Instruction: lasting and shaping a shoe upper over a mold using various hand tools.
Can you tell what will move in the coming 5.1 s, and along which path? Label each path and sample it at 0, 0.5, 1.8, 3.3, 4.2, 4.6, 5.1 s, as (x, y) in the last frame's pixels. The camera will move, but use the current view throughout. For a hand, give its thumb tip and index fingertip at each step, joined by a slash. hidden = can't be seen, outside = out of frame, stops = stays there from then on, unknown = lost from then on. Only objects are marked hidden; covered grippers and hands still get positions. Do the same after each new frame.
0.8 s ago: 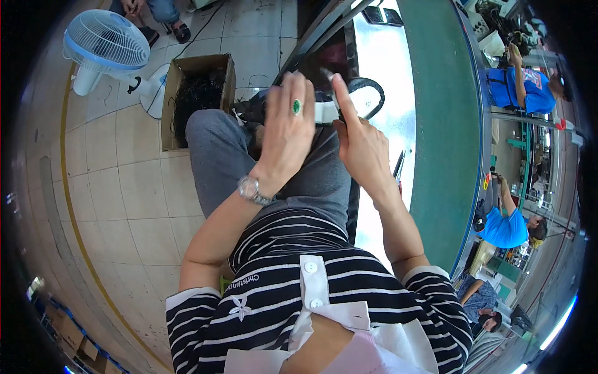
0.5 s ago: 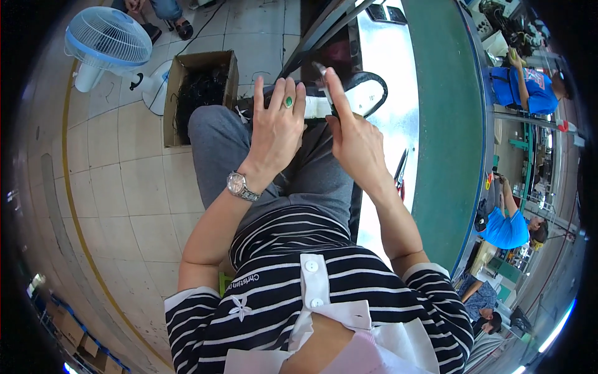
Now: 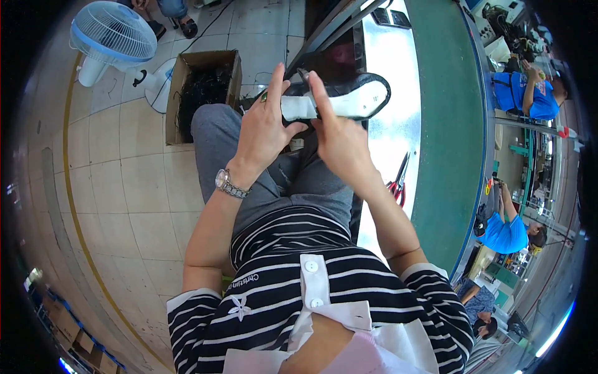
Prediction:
black boot upper on a last with white insole: (333, 98) (309, 141) (285, 153) (281, 158) (285, 160) (286, 155) (288, 156)
metal lasting pliers with dark handles: (310, 93) (359, 128) (290, 183) (277, 130) (264, 158) (287, 198) (292, 202)
left hand: (301, 126)/(279, 63) (295, 174)/(251, 111) (248, 154)/(270, 135) (271, 152)/(270, 126) (280, 179)/(270, 129) (247, 164)/(289, 156) (275, 181)/(269, 145)
right hand: (319, 124)/(318, 75) (361, 146)/(364, 100) (321, 197)/(284, 169) (300, 143)/(267, 111) (295, 174)/(261, 141) (334, 205)/(280, 188) (334, 199)/(284, 193)

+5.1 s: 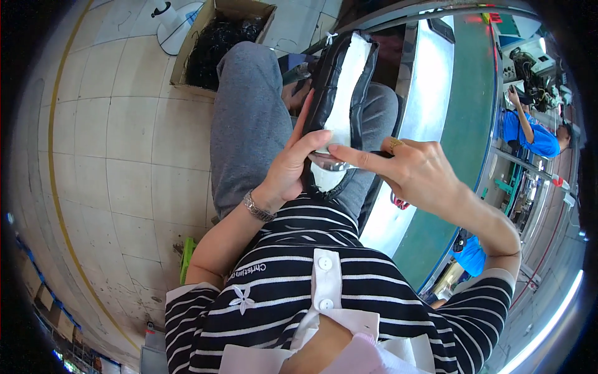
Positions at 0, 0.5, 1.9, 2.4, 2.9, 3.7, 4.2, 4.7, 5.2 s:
black boot upper on a last with white insole: (340, 112) (336, 110) (333, 109) (334, 112) (338, 109) (344, 117) (347, 112) (335, 132) (337, 117)
metal lasting pliers with dark handles: (338, 163) (318, 132) (309, 148) (314, 210) (324, 177) (337, 222) (348, 188) (371, 59) (442, 96)
left hand: (324, 134)/(314, 97) (326, 151)/(321, 117) (324, 159)/(310, 116) (331, 190)/(304, 107) (332, 199)/(303, 110) (341, 211)/(310, 113) (337, 203)/(311, 113) (339, 113)/(314, 82) (352, 147)/(327, 79)
right hand: (383, 171)/(338, 148) (356, 151)/(319, 106) (358, 158)/(303, 126) (326, 215)/(275, 229) (369, 189)/(312, 178) (373, 221)/(327, 235) (379, 196)/(329, 194) (386, 95)/(391, 38) (434, 111)/(462, 85)

